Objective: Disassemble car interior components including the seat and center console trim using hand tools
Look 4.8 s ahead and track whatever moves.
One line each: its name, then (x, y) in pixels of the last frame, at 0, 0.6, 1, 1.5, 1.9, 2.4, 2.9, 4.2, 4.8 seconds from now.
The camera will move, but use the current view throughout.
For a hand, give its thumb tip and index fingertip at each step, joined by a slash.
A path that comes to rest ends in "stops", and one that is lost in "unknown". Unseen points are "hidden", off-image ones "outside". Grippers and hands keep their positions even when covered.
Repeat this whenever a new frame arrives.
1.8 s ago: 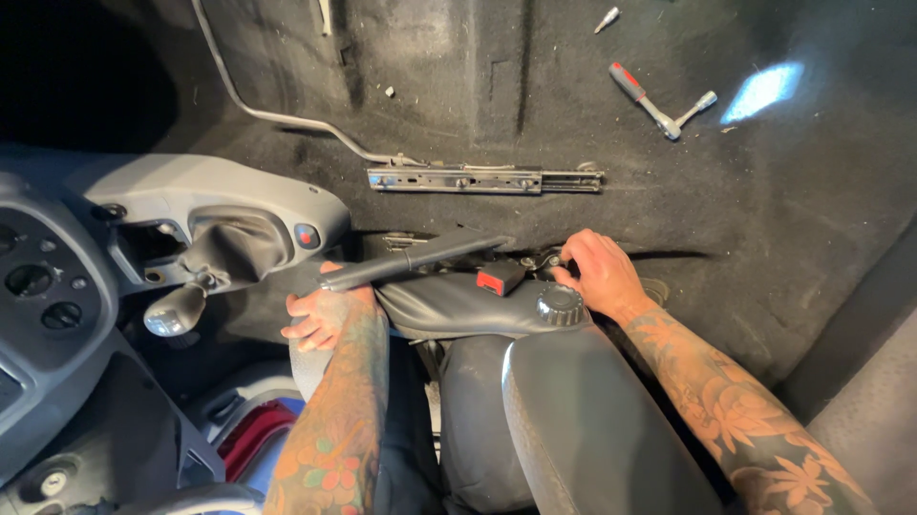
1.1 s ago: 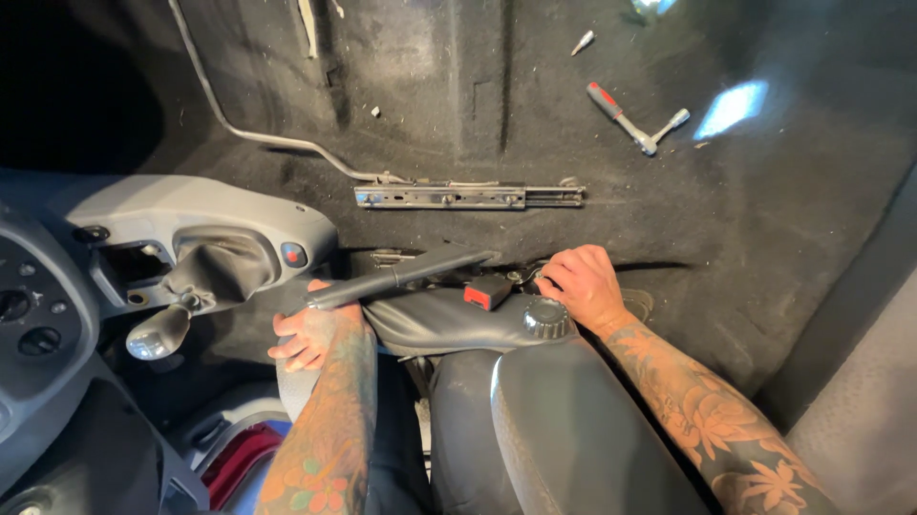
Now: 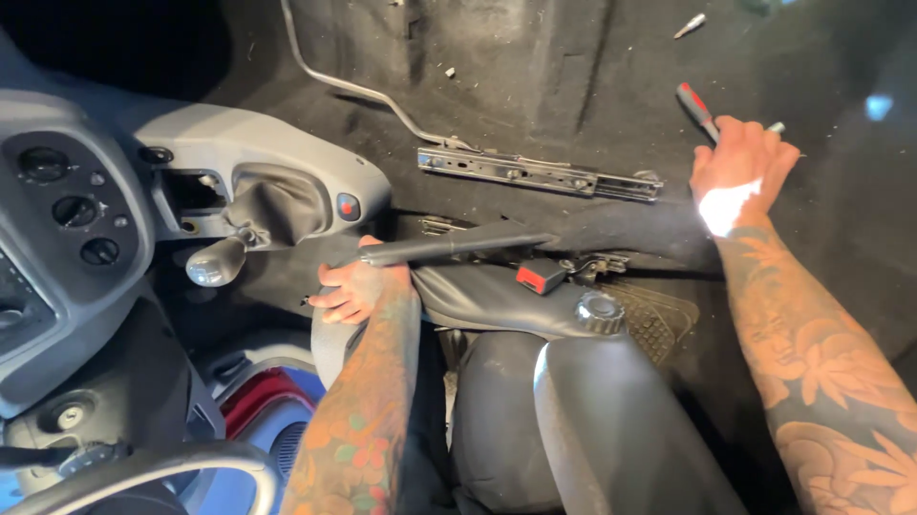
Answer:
red and grey ratchet wrench: (709, 126) (645, 179) (692, 185) (708, 223) (697, 238) (683, 221) (655, 234) (468, 375) (476, 371)
small metal socket: (775, 129) (654, 144) (663, 198) (663, 285) (662, 288) (633, 273) (621, 277) (420, 416) (422, 415)
grey handbrake lever: (447, 248) (447, 248) (447, 248) (447, 248) (447, 248) (447, 248) (447, 248) (465, 247) (461, 231)
left hand: (362, 242)/(326, 262) (373, 243)/(330, 260) (371, 250)/(332, 266) (480, 320)/(458, 294) (566, 303)/(540, 262) (556, 318)/(524, 270) (488, 356)/(461, 301) (354, 258)/(380, 236) (353, 222)/(361, 227)
right hand: (708, 153)/(722, 125) (648, 188)/(639, 172) (704, 197)/(705, 184) (712, 235)/(696, 231) (705, 236)/(684, 235) (691, 224)/(674, 207) (656, 232)/(650, 219) (482, 366)/(460, 364) (492, 367)/(470, 362)

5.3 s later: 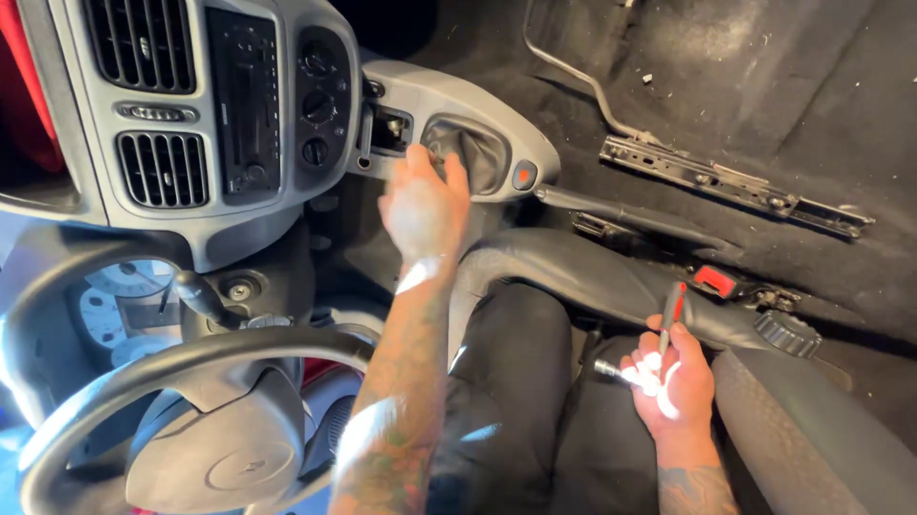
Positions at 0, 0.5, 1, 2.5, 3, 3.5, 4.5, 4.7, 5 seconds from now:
red and grey ratchet wrench: (666, 329) (666, 335) (699, 303) (623, 192) (627, 164) hidden hidden hidden hidden
T-handle socket driver: hidden hidden hidden hidden hidden hidden (655, 398) (665, 400) (688, 408)
small metal socket: (603, 368) (603, 369) (641, 299) hidden (590, 162) (530, 269) (522, 351) (531, 365) (547, 361)
gear shift lever: (434, 154) (410, 136) (404, 166) stops
left hand: (455, 163)/(429, 156) (420, 117)/(401, 123) (626, 255)/(637, 239) (591, 186)/(602, 204) (583, 159)/(587, 173) (531, 277)/(546, 274) (522, 360)/(532, 357) (528, 377)/(532, 369) (542, 366)/(548, 364)
right hand: (679, 333)/(656, 325) (676, 340)/(654, 327) (706, 309)/(691, 299) (609, 171)/(612, 213) (633, 142)/(640, 164) (620, 310)/(639, 323) (656, 406)/(667, 384) (663, 415)/(672, 387) (701, 416)/(699, 398)

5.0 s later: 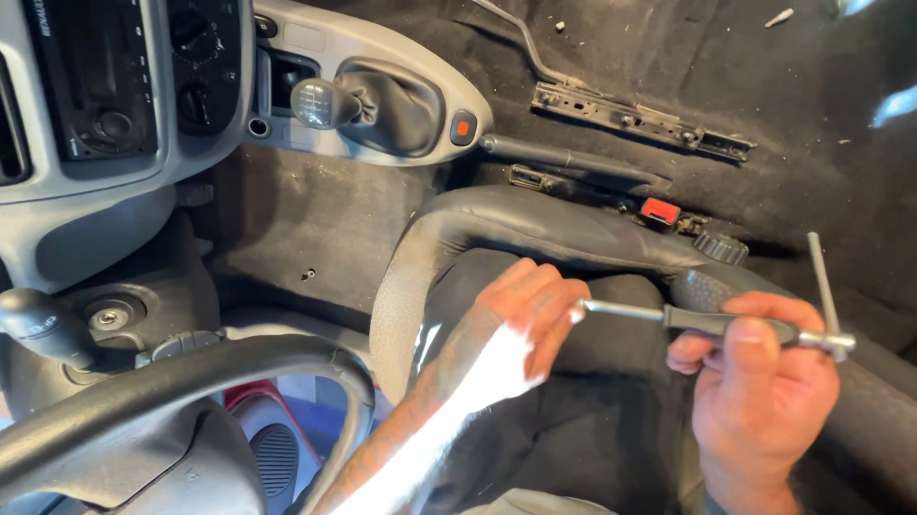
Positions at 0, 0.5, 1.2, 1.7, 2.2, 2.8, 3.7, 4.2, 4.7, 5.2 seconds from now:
T-handle socket driver: (724, 326) (740, 362) (816, 429) (816, 451) (796, 390) (836, 437) (790, 396) (856, 456) (845, 405) (785, 354)
small metal socket: (580, 306) (593, 327) (618, 379) (606, 379) (617, 376) (617, 379) (607, 372) (601, 355) (617, 380) (612, 381)
left hand: (573, 314)/(584, 309) (589, 335)/(599, 325) (616, 390)/(630, 373) (633, 361)/(596, 382) (634, 352)/(601, 384) (645, 389)/(609, 407) (626, 382)/(607, 393) (629, 361)/(591, 387) (640, 408)/(604, 424) (646, 419)/(612, 425)
right hand: (741, 331)/(731, 314) (761, 369)/(754, 344) (848, 468)/(809, 414) outside/(860, 513) outside/(831, 438) outside/(877, 484) outside/(815, 430) outside outside/(896, 449) (916, 308)/(817, 385)

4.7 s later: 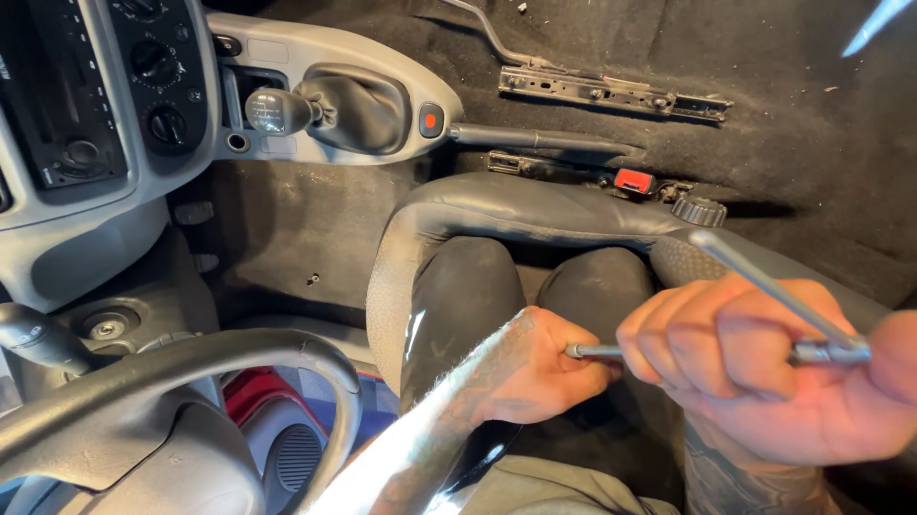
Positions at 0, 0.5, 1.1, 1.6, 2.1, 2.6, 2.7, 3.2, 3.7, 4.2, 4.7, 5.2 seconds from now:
T-handle socket driver: (724, 353) (677, 309) (800, 257) (687, 234) (642, 212) (625, 182) (623, 179) (621, 174) (618, 174) (609, 168) (628, 170) (660, 156)
small metal socket: (576, 351) (575, 351) (613, 247) (593, 147) (589, 166) (593, 156) (593, 148) (592, 145) (593, 151) (587, 149) (600, 142) (611, 132)
left hand: (600, 375)/(564, 394) (609, 386)/(577, 395) (587, 251)/(612, 238) (598, 149)/(618, 161) (626, 191)/(650, 201) (622, 217)/(629, 241) (622, 212)/(628, 239) (613, 212)/(625, 237) (611, 215)/(622, 235) (620, 192)/(614, 182) (649, 184)/(639, 176) (684, 177)/(660, 183)
right hand: (896, 341)/(792, 393) (776, 249)/(722, 335) outside/(856, 287) (688, 248)/(765, 152) (641, 232)/(641, 184) (627, 195)/(633, 192) (624, 191)/(632, 190) (624, 184)/(625, 178) (625, 197)/(626, 191) (635, 208)/(630, 183) (655, 195)/(650, 177) (686, 94)/(662, 125)

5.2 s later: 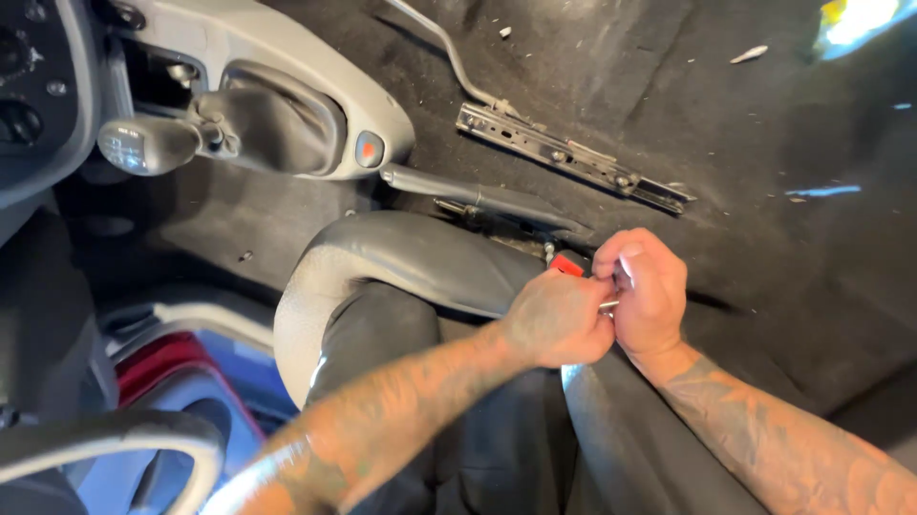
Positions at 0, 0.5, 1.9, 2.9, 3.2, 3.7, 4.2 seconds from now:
T-handle socket driver: (590, 293) (610, 261) (591, 225) (606, 319) (599, 308) stops
small metal socket: (550, 250) (583, 205) (561, 180) hidden hidden hidden hidden
left hand: (608, 321)/(586, 314) (589, 286)/(589, 301) (611, 317)/(608, 299) (607, 296)/(604, 206) (615, 286)/(637, 248) (604, 327)/(623, 299) (611, 305)/(603, 288)
right hand: (629, 244)/(599, 265) (664, 225)/(638, 243) (534, 199)/(572, 206) (621, 354)/(681, 331) (572, 315)/(610, 303) (570, 320)/(603, 291) (562, 335)/(612, 308)

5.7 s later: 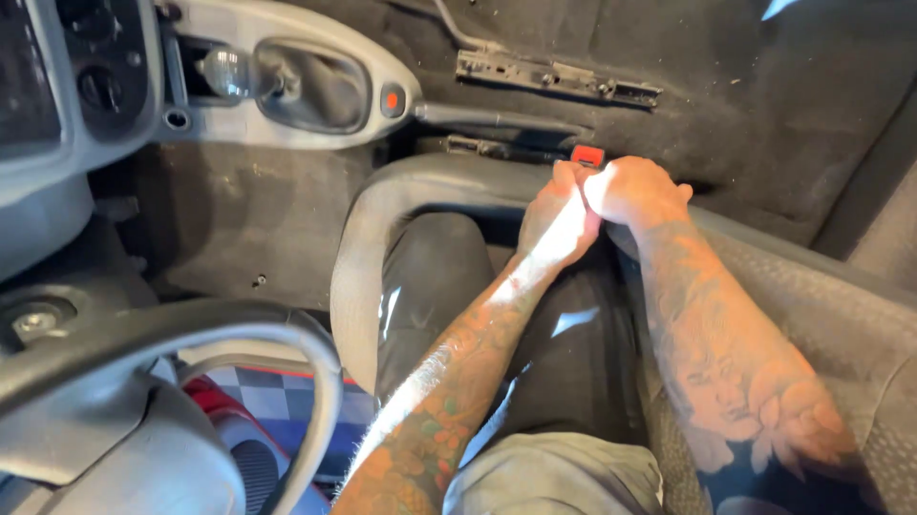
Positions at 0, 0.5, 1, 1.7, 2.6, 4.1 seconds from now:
T-handle socket driver: (587, 186) (592, 174) (597, 160) (588, 151) (578, 162) (582, 151)
small metal socket: hidden (556, 163) (565, 151) (564, 153) hidden (554, 122)
left hand: (594, 196)/(576, 187) (534, 215)/(538, 206) (521, 189)/(525, 180) (529, 193)/(533, 180) (575, 154)/(552, 156) (563, 198)/(551, 160)
right hand: (589, 184)/(610, 186) (602, 154)/(581, 180) (620, 141)/(627, 146) (577, 153)/(578, 164) (582, 168)/(579, 139) (596, 173)/(599, 166)

